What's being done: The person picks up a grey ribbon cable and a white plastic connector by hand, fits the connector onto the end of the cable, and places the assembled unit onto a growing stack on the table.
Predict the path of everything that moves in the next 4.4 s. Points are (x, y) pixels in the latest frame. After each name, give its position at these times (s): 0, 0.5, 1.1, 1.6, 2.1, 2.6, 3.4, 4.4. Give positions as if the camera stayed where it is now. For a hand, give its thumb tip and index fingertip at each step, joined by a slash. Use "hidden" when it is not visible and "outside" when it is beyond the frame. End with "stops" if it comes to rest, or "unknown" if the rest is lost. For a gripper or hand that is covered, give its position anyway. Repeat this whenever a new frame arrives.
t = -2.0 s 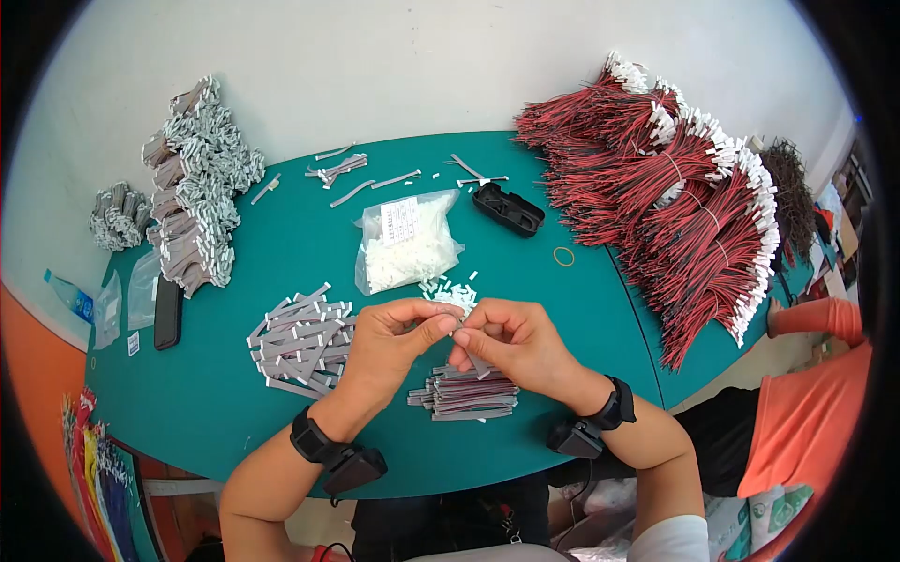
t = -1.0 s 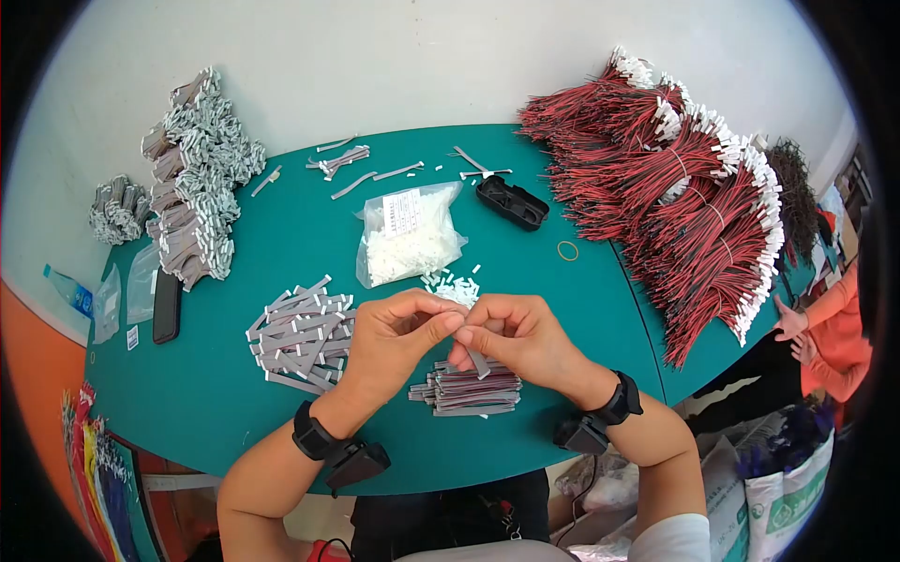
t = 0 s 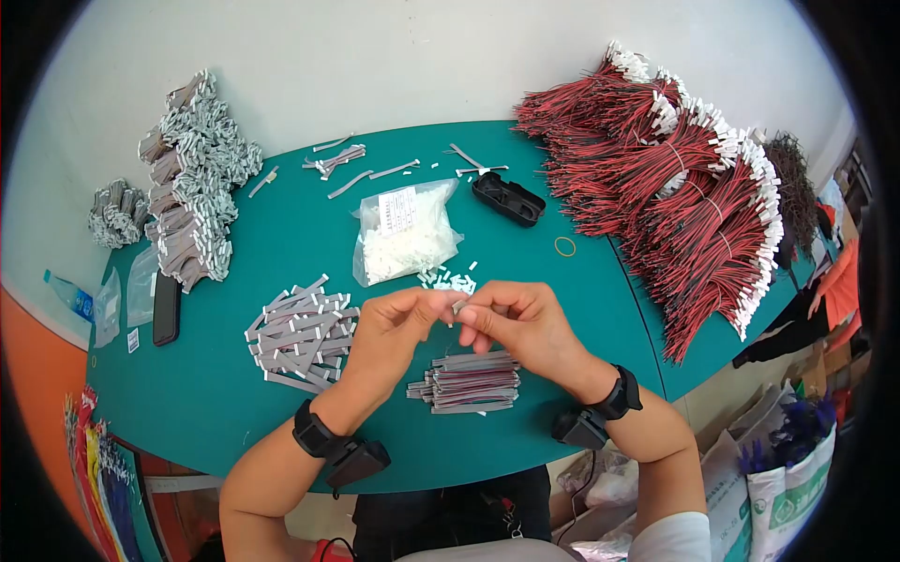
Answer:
right hand: (467, 313)/(461, 322) (479, 300)/(470, 313) (476, 305)/(467, 315) (469, 320)/(466, 334) stops

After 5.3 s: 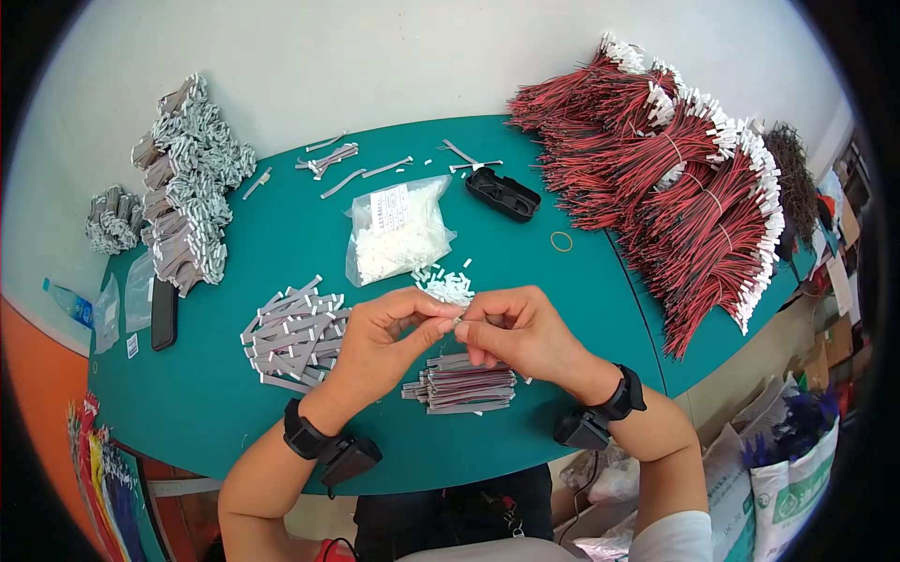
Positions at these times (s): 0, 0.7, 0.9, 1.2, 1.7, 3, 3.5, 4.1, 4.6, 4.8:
left hand: (446, 326)/(453, 314) (445, 321)/(454, 310) (446, 322)/(453, 311) (448, 328)/(455, 315) (445, 323)/(452, 311) (445, 320)/(430, 340) (448, 323)/(432, 347) (445, 315)/(434, 343) (451, 317)/(439, 328) (437, 301)/(428, 312)

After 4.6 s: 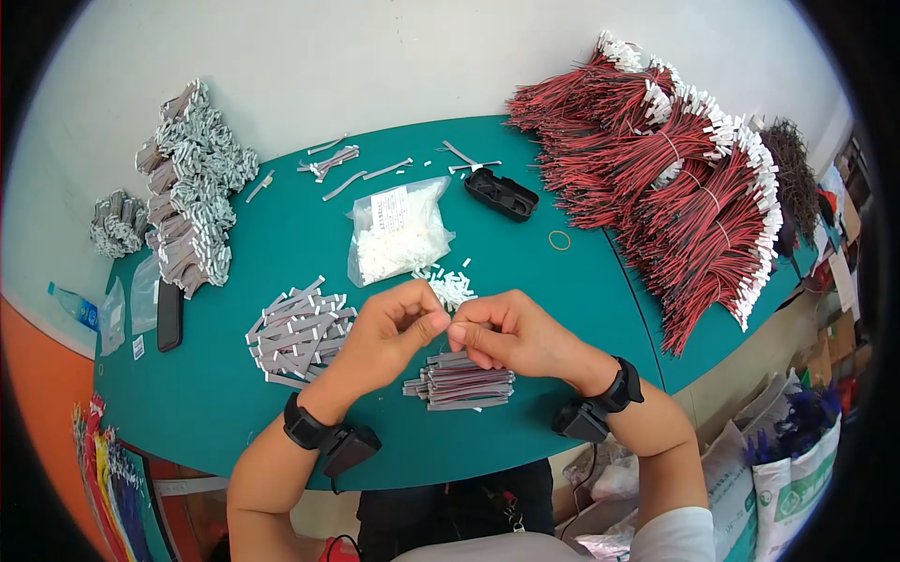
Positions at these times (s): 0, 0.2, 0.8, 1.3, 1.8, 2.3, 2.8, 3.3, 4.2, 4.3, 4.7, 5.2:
grey ribbon cable: (450, 325) (446, 318) (292, 324) hidden hidden hidden hidden hidden hidden hidden hidden hidden
grey ribbon cable: hidden hidden (451, 357) (447, 296) (471, 315) (469, 319) (466, 318) (468, 318) (464, 323) (465, 323) (451, 303) (450, 298)
left hand: (449, 316)/(438, 326) (435, 300)/(426, 310) (272, 325)/(272, 330) (431, 325)/(428, 298) (452, 301)/(449, 295) (450, 301)/(449, 292) (445, 304)/(443, 302) (440, 300)/(445, 303) (443, 302)/(447, 299) (443, 300)/(449, 295) (441, 299)/(446, 294) (434, 294)/(448, 293)
right hand: (456, 332)/(463, 354) (459, 327)/(467, 350) (471, 351)/(469, 345) (471, 304)/(468, 314) (468, 302)/(456, 327) (465, 300)/(458, 316) (462, 305)/(455, 311) (462, 302)/(455, 307) (456, 307)/(450, 315) (458, 306)/(451, 314) (453, 314)/(451, 321) (456, 303)/(452, 312)

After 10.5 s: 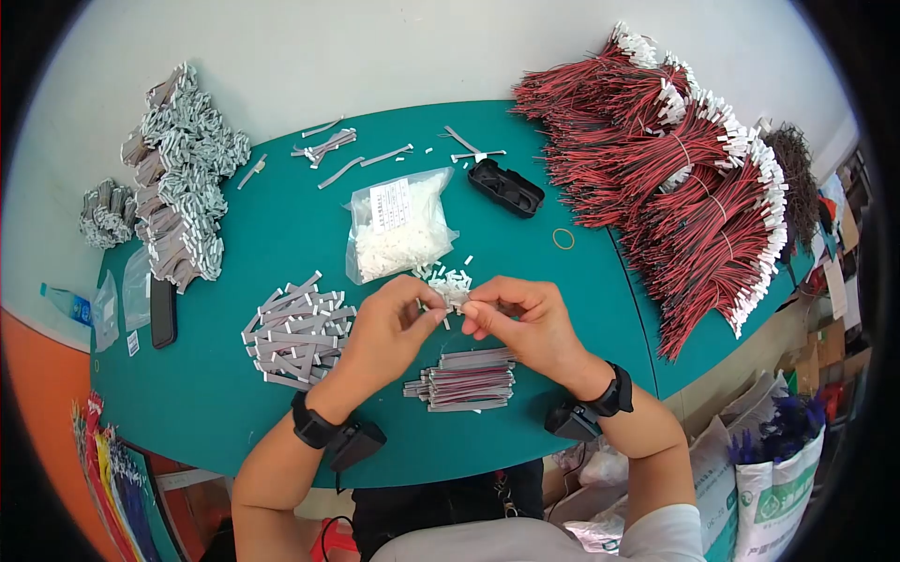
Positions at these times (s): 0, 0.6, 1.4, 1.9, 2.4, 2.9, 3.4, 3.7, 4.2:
grey ribbon cable: (457, 303) (453, 312) (449, 323) stops
white plastic connector: hidden (440, 311) (443, 320) (444, 321) (445, 323) (446, 324) stops
right hand: (471, 309)/(463, 312) (462, 323)/(457, 329) (458, 332)/(457, 340) (459, 334)/(456, 337) (458, 336)/(454, 337) (458, 333)/(456, 339) (458, 331)/(455, 340) (459, 332)/(457, 341) (457, 329)/(462, 343)

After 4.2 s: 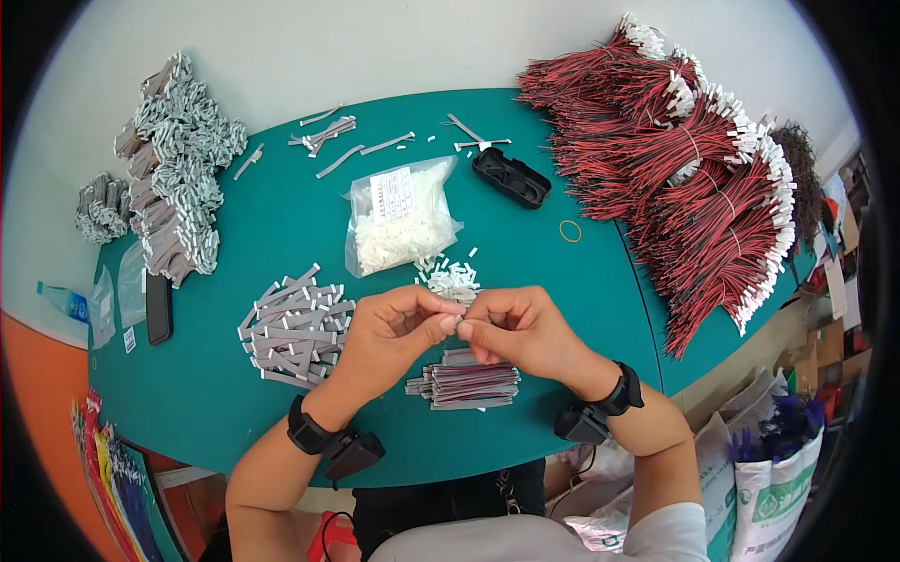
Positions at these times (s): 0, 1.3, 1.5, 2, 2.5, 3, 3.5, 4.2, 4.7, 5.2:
grey ribbon cable: (461, 320) (455, 326) (454, 327) (454, 324) (453, 320) (454, 316) (456, 313) (489, 299) (473, 336) (472, 347)
white plastic connector: (458, 320) (452, 325) hidden hidden hidden hidden hidden (475, 339) hidden hidden
left hand: (450, 323)/(457, 313) (450, 317)/(437, 333) (450, 318)/(436, 338) (454, 314)/(440, 335) (448, 309)/(436, 335) (454, 317)/(438, 340) (452, 315)/(440, 327) (469, 341)/(464, 334) (450, 317)/(450, 310) (452, 319)/(452, 317)
right hand: (463, 327)/(468, 341) (461, 333)/(466, 349) (461, 334)/(468, 351) (461, 329)/(469, 346) (459, 329)/(464, 350) (458, 328)/(468, 348) (455, 331)/(466, 348) (504, 281)/(500, 283) (470, 319)/(460, 318) (465, 326)/(457, 326)

